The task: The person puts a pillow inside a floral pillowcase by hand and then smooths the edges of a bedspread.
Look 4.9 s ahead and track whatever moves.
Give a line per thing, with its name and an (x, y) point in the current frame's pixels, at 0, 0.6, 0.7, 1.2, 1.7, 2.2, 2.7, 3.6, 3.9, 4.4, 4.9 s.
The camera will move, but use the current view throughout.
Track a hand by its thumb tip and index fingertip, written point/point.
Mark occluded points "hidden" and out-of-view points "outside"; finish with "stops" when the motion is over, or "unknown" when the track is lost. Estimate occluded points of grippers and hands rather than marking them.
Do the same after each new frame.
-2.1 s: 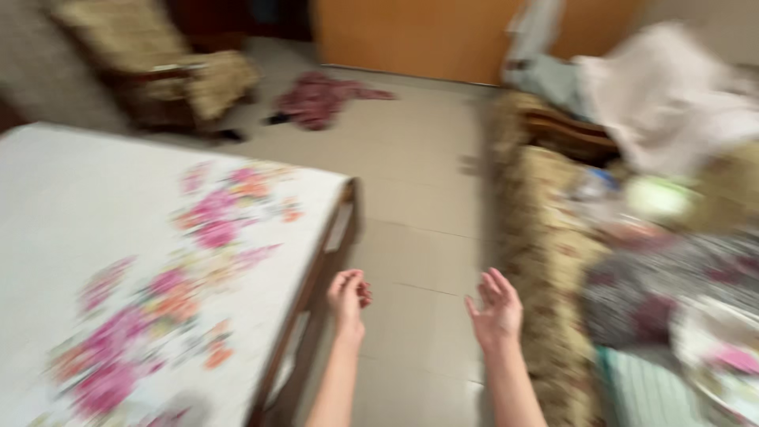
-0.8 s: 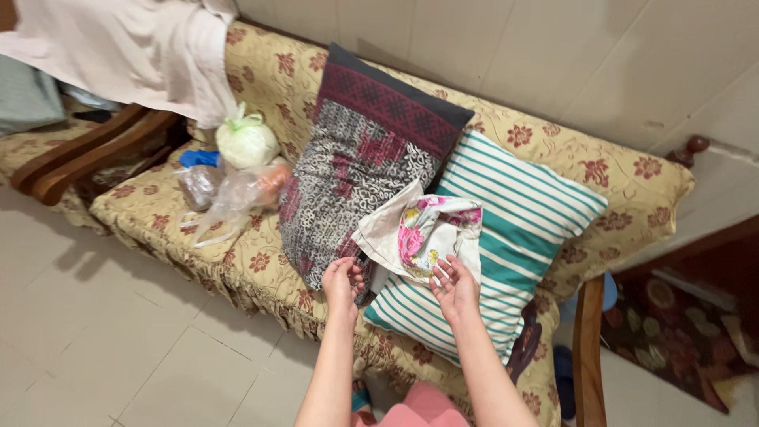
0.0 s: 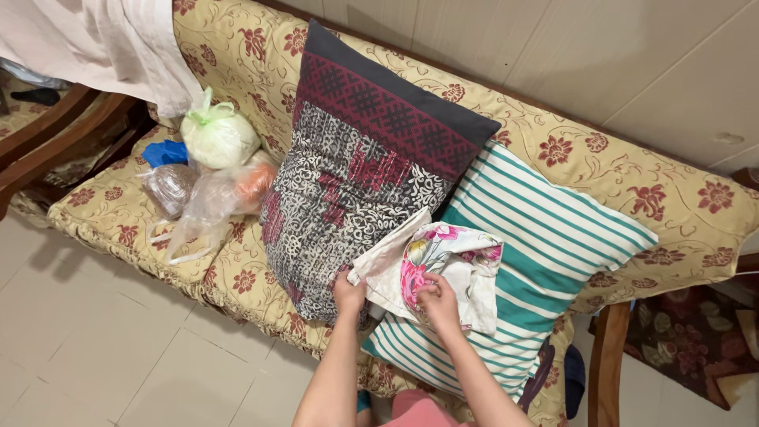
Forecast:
black, white and maroon patterned pillow: (362, 166) (362, 166) (362, 166) (362, 166) (362, 166) (347, 237) (177, 378) outside hidden hidden hidden
white floral pillowcase: (409, 267) (399, 276) (395, 263) (400, 241) (322, 269) outside outside hidden hidden hidden hidden
left hand: (364, 280)/(349, 271) (387, 264)/(391, 265) (385, 264)/(391, 255) (265, 192)/(269, 204) (198, 283)/(218, 284) outside outside unknown
right hand: (420, 292)/(422, 274) (400, 280)/(395, 271) (401, 271)/(393, 263) (564, 179)/(550, 181) (503, 190)/(516, 184) (405, 202)/(420, 191) outside unknown

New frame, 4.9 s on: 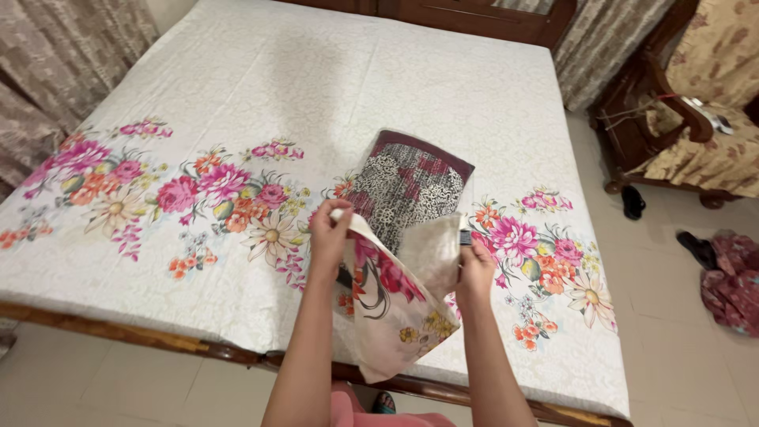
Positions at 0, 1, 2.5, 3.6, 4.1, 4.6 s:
white floral pillowcase: (401, 297) (318, 228) (414, 211) (371, 132) (375, 169) (398, 181)
left hand: (352, 211)/(350, 207) (369, 214)/(370, 181) (436, 155)/(434, 155) (322, 40)/(325, 47) (270, 85)/(248, 61) (403, 137)/(403, 134)
right hand: (461, 248)/(459, 241) (438, 203)/(433, 203) (483, 167)/(476, 152) (405, 211)/(410, 195) (453, 161)/(456, 169) (437, 183)/(443, 175)

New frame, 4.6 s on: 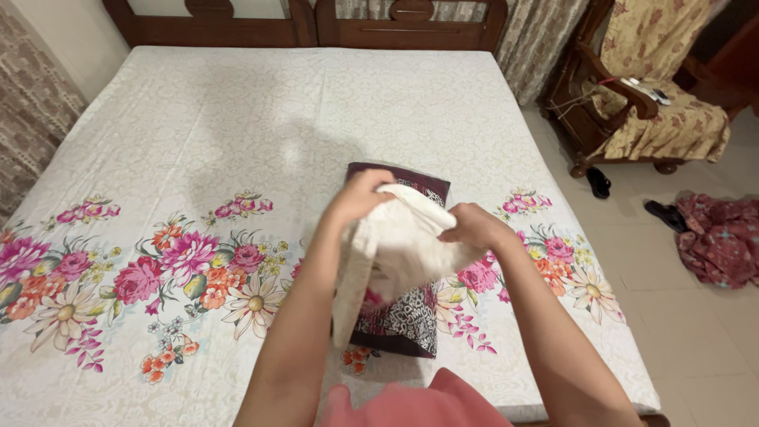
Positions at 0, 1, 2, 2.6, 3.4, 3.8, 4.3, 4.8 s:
white floral pillowcase: (397, 243) (384, 245) (320, 292) (335, 298) (305, 365) (406, 388) (405, 388) (391, 372)
left hand: (394, 196)/(393, 191) (392, 216)/(392, 203) (386, 235)/(382, 245) (231, 300)/(228, 292) (168, 295)/(158, 292) (325, 341)/(336, 339) (358, 366)/(344, 362) (337, 316)/(344, 317)
right hand: (440, 239)/(444, 227) (411, 212)/(409, 203) (375, 255)/(383, 234) (406, 263)/(395, 245) (421, 312)/(407, 323) (522, 357)/(510, 347) (502, 361)/(491, 357) (470, 357)/(468, 362)

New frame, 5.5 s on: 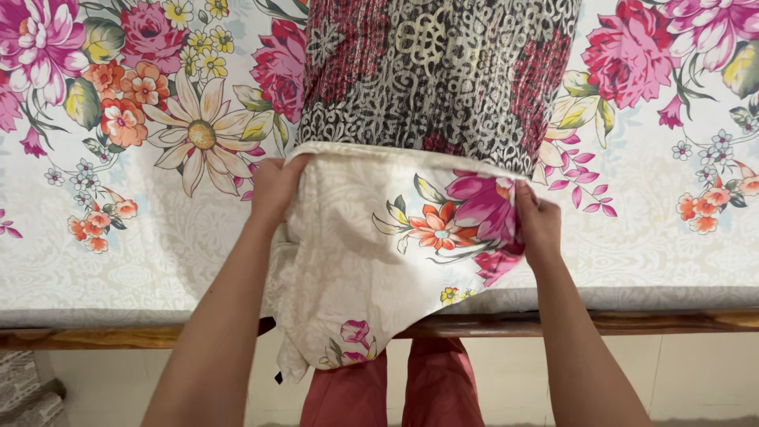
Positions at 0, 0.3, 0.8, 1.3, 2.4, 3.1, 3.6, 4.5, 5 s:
black, white and maroon patterned pillow: (433, 83) (433, 83) (426, 74) (448, 12) outside outside hidden outside outside
white floral pillowcase: (385, 243) (383, 242) (390, 233) (450, 329) outside outside hidden outside outside
left hand: (307, 157)/(299, 180) (310, 158)/(300, 161) (288, 140)/(303, 146) outside/(103, 164) unknown
right hand: (522, 185)/(518, 215) (508, 225)/(515, 208) (546, 224)/(538, 213) outside unknown

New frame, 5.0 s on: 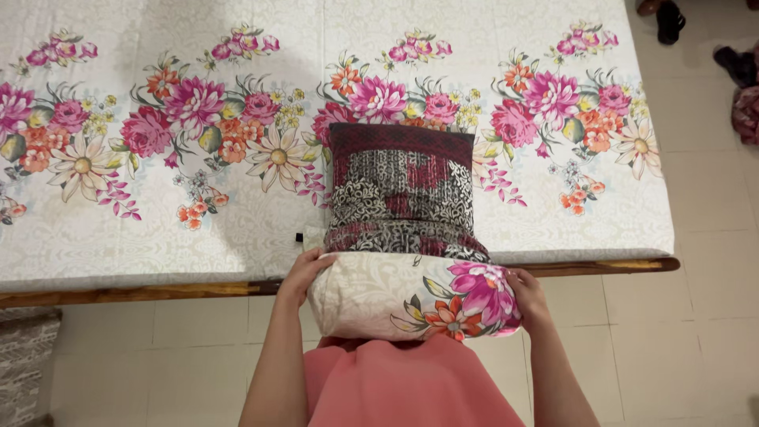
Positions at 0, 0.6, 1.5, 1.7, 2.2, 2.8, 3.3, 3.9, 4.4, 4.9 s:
black, white and maroon patterned pillow: (403, 211) (404, 194) (411, 214) (420, 188) (440, 218) (490, 205) (474, 203) (469, 171) (467, 166) (473, 156)
white floral pillowcase: (413, 297) (413, 283) (406, 298) (367, 259) (331, 209) (378, 101) (396, 97) (402, 43) (400, 46) (409, 35)
left hand: (333, 259)/(331, 261) (403, 243)/(397, 241) (367, 222)/(358, 206) (378, 151)/(374, 134) (466, 198)/(464, 171) (429, 141)/(425, 90) (434, 114)/(426, 105) (466, 69)/(473, 57) (459, 92)/(459, 88) (458, 94)/(451, 61)
right hand: (507, 273)/(500, 275) (447, 251)/(457, 247) (470, 259)/(492, 255) (476, 259)/(502, 259) (454, 247)/(501, 211) (455, 169)/(467, 132) (460, 188)/(464, 132) (445, 107)/(438, 92) (464, 70)/(445, 71) (456, 56)/(448, 51)

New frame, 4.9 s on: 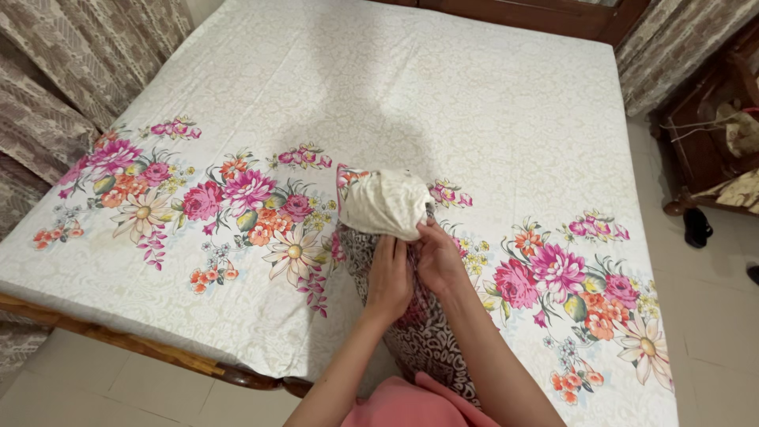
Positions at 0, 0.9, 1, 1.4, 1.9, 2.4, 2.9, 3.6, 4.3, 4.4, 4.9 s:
black, white and maroon patterned pillow: (413, 311) (417, 303) (419, 305) (435, 316) (447, 310) (447, 249) (415, 298) (389, 305) (392, 325) (393, 322) (386, 320)
white floral pillowcase: (382, 202) (400, 196) (399, 206) (420, 224) (437, 206) (532, 134) (471, 237) (448, 224) (495, 282) (484, 272) (468, 257)
left hand: (406, 257)/(405, 231) (414, 198)/(402, 188) (413, 200)/(403, 191) (454, 236)/(447, 216) (437, 267)/(431, 241) (366, 158)/(379, 162) (391, 223)/(381, 199) (425, 269)/(414, 239) (433, 283)/(440, 272) (420, 270)/(428, 259) (403, 251)/(398, 224)
right hand: (420, 224)/(416, 218) (436, 243)/(438, 246) (437, 264)/(432, 271) (446, 289)/(460, 267) (471, 265)/(477, 249) (561, 243)/(556, 229) (502, 327)/(506, 315) (454, 233)/(453, 225) (390, 283)/(397, 281) (393, 279)/(401, 277) (385, 280)/(389, 270)

